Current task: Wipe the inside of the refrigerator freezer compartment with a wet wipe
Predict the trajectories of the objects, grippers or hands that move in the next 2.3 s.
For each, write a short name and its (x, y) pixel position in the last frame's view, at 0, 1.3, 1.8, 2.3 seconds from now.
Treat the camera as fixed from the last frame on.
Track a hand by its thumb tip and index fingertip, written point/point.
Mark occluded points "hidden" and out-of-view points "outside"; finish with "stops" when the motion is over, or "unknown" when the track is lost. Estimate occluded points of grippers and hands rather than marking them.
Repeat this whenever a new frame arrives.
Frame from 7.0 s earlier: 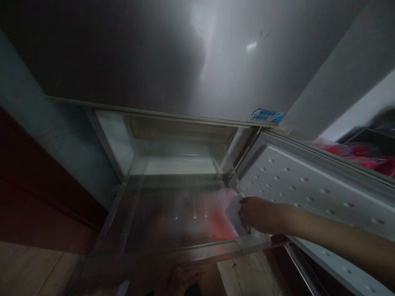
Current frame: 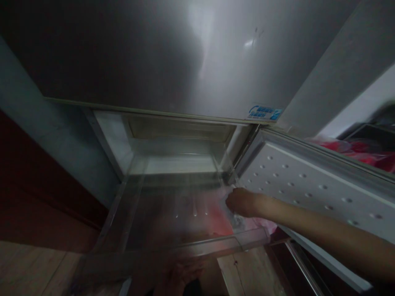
white wet wipe: (231, 210) (228, 187) hidden hidden
right hand: (235, 206)/(234, 208) (236, 189)/(235, 194) unknown

